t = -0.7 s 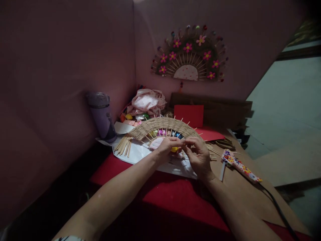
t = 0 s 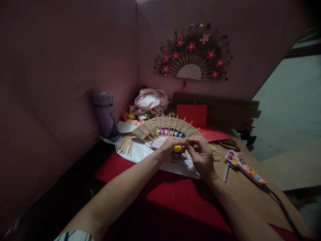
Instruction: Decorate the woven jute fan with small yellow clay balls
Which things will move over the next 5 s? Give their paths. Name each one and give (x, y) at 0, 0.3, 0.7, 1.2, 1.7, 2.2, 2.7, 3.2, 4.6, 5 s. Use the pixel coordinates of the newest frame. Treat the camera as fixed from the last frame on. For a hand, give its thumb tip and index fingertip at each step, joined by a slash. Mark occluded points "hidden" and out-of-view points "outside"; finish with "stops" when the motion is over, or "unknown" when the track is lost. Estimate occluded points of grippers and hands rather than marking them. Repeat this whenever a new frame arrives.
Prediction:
floral hot glue gun: (243, 167) (243, 167) (243, 167) (243, 167) (243, 167) (243, 167) (243, 167) hidden (234, 156) (234, 155)
small yellow clay ball: hidden (190, 141) (191, 139) (192, 136) (213, 137) (213, 144) (195, 144) (195, 146) (196, 151) (196, 150)
yellow clay lump: (178, 148) (181, 147) (180, 146) (180, 145) hidden hidden hidden (185, 148) (186, 151) (186, 151)
left hand: (189, 140)/(187, 146) (191, 136)/(189, 145) (192, 137)/(189, 143) (191, 136)/(189, 141) (196, 150)/(197, 151) (192, 151)/(192, 152) (199, 145)/(193, 147) (201, 148)/(193, 148) (200, 153)/(195, 153) (199, 152)/(195, 153)
right hand: (186, 145)/(187, 143) (188, 143)/(188, 141) (188, 141)/(188, 140) (193, 137)/(192, 137) (214, 137)/(215, 138) (212, 144)/(213, 145) (211, 148)/(208, 139) unknown

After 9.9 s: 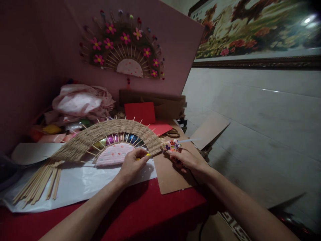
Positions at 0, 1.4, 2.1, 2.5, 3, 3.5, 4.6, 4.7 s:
floral hot glue gun: (174, 147) (184, 150) (194, 156) (194, 156) (194, 156) (194, 156) (177, 148) (175, 148)
small yellow clay ball: (148, 155) (148, 154) (150, 149) (154, 147) (158, 145) (156, 144) (153, 141) (152, 141)
left hand: (151, 156)/(149, 158) (151, 155)/(149, 157) (152, 150)/(150, 152) (157, 143)/(157, 143) (157, 148)/(157, 148) (156, 146)/(156, 147) (153, 142)/(153, 143) (153, 142)/(152, 143)
right hand: (168, 152)/(173, 158) (185, 154)/(182, 151) (169, 137)/(167, 140) (163, 137)/(163, 142) (162, 139)/(159, 140) (183, 139)/(179, 140) (173, 154)/(175, 160) (171, 155)/(174, 160)

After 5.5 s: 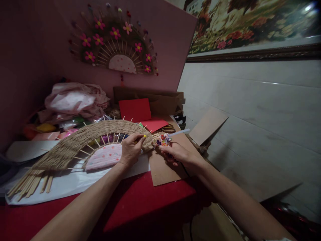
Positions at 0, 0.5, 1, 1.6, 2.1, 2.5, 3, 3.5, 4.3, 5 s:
floral hot glue gun: (165, 141) (164, 141) (164, 141) (165, 141) (177, 128) (180, 143) (182, 145) (184, 147) stops
woven jute fan: (104, 134) (103, 134) (103, 134) (103, 134) (104, 134) (103, 135) (102, 137) (97, 141) (100, 137) (108, 132)
small yellow clay ball: (145, 136) (145, 136) (145, 136) (145, 137) (145, 136) (145, 136) (144, 137) (143, 137) (146, 138) (151, 137)
right hand: (159, 147)/(164, 153) (159, 148)/(165, 153) (159, 147)/(166, 152) (160, 146)/(165, 152) (173, 131)/(173, 138) (178, 147)/(178, 139) (163, 144)/(163, 145) unknown

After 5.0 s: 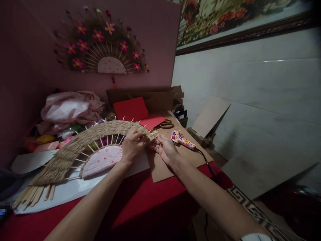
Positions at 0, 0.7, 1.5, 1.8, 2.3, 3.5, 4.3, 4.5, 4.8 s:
left hand: (146, 137)/(147, 136) (144, 139)/(149, 138) (143, 141)/(148, 138) (142, 141)/(146, 139) (142, 141)/(145, 141) (137, 140)/(143, 137) (136, 141)/(142, 138) (135, 141)/(142, 137) (130, 138)/(136, 134)
right hand: (157, 135)/(154, 135) (157, 130)/(155, 136) (152, 141)/(154, 138) (151, 141)/(153, 137) (151, 139)/(153, 137) (147, 135)/(150, 138) (146, 135)/(150, 138) (148, 132)/(149, 136) (145, 137)/(151, 138)

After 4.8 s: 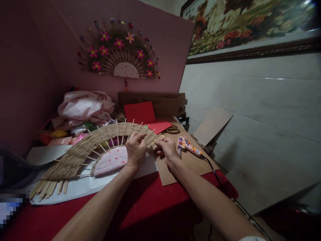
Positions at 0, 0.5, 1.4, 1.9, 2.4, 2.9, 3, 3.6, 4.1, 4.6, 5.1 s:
floral hot glue gun: (189, 147) (189, 147) (189, 147) (189, 147) (189, 147) (189, 147) (189, 147) (189, 147) (189, 147) (189, 147) (182, 143)
woven jute fan: (111, 137) (110, 136) (111, 136) (110, 136) (110, 136) (110, 136) (111, 137) (110, 137) (109, 136) (109, 137) (103, 139)
left hand: (142, 139)/(148, 136) (138, 137)/(144, 134) (152, 143)/(155, 143) (152, 144)/(154, 144) (151, 144)/(154, 144) (151, 144)/(154, 145) (152, 145)/(154, 146) (150, 144)/(154, 142) (151, 143)/(155, 142) (149, 143)/(155, 141) (140, 133)/(142, 128)
right hand: (155, 139)/(160, 141) (156, 139)/(160, 141) (158, 137)/(160, 140) (156, 140)/(161, 140) (159, 137)/(160, 140) (159, 136)/(160, 140) (158, 137)/(160, 140) (154, 142)/(160, 140) (155, 139)/(159, 140) (160, 134)/(157, 139) (183, 141)/(182, 138)

